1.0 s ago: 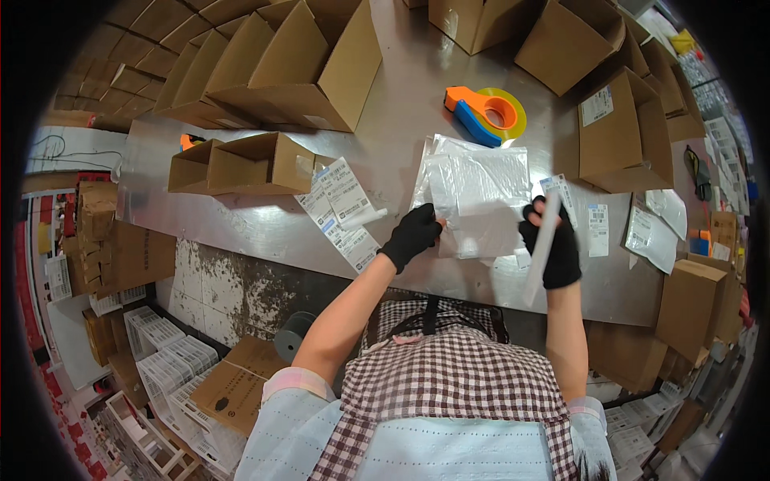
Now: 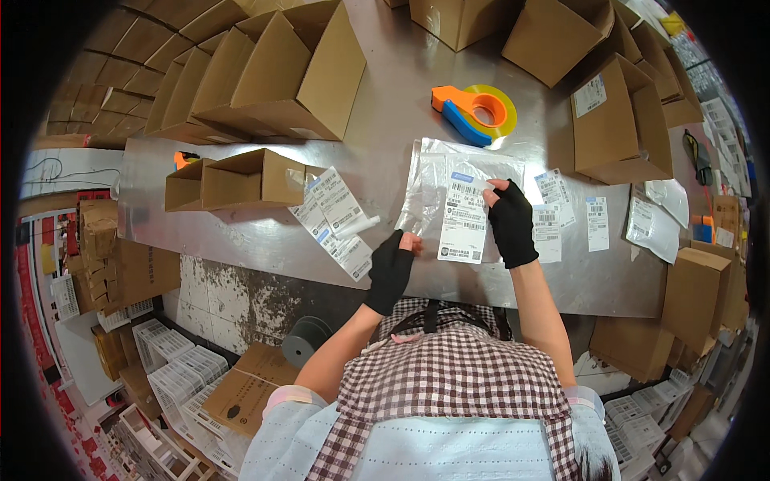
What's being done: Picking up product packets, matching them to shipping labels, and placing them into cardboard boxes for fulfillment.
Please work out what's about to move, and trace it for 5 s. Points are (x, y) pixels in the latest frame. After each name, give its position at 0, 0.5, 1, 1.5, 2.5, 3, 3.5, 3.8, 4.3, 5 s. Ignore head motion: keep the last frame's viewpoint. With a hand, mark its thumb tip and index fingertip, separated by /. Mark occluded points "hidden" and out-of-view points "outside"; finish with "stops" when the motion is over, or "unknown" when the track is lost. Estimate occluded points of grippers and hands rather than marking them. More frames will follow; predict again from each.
white bubble mailer: (476, 204) (476, 204) (476, 204) (476, 204) (477, 204) (479, 206) (528, 229) (566, 246) (612, 269) (672, 216)
printed shipping label: (464, 216) (453, 213) (451, 211) (454, 209) (459, 205) (455, 208) (504, 228) (543, 241) (595, 259) hidden
printed shipping label: (338, 202) (338, 202) (338, 202) (338, 202) (338, 202) (337, 204) (345, 199) (363, 198) (382, 198) (409, 245)
left hand: (408, 235)/(419, 241) (408, 242)/(413, 251) (457, 274)/(463, 238) (454, 282)/(460, 251) (347, 223)/(333, 239) (354, 225)/(336, 238) (331, 204)/(330, 215) (340, 191)/(340, 194) (343, 188)/(347, 190) (381, 256)/(377, 255)
right hand: (486, 194)/(485, 186) (474, 188)/(474, 178) (468, 188)/(472, 175) (435, 207)/(436, 175) (492, 228)/(533, 200) (508, 220)/(517, 215) (556, 251)/(556, 235) (584, 272)/(583, 256) (622, 294)/(624, 284) (481, 253)/(476, 228)

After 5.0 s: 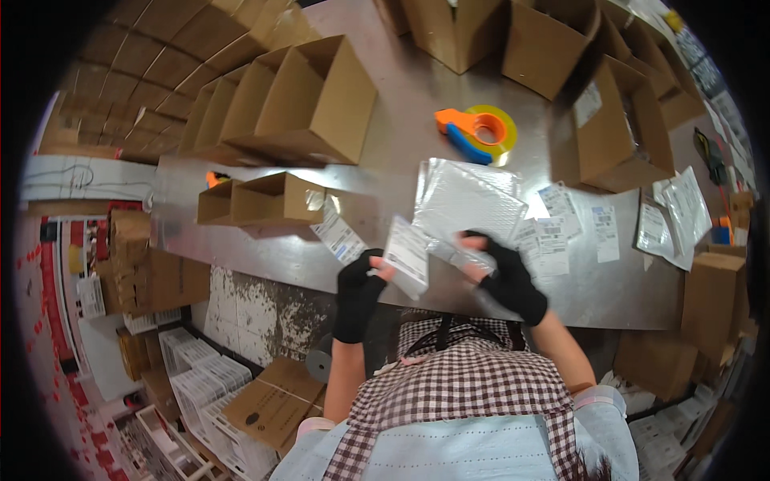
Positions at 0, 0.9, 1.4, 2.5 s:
white bubble mailer: (469, 214) (469, 214) (459, 228) (461, 219)
printed shipping label: (407, 255) (426, 241) (514, 209) (442, 233)
white label backing paper: hidden (312, 300) (435, 296) (430, 282)
left hand: (388, 268)/(385, 267) (280, 283)/(287, 269) (441, 251)/(441, 250) (434, 238)/(434, 239)
right hand: (481, 263)/(476, 240) (477, 222)/(473, 229) (547, 209)/(526, 209) (441, 239)/(435, 213)

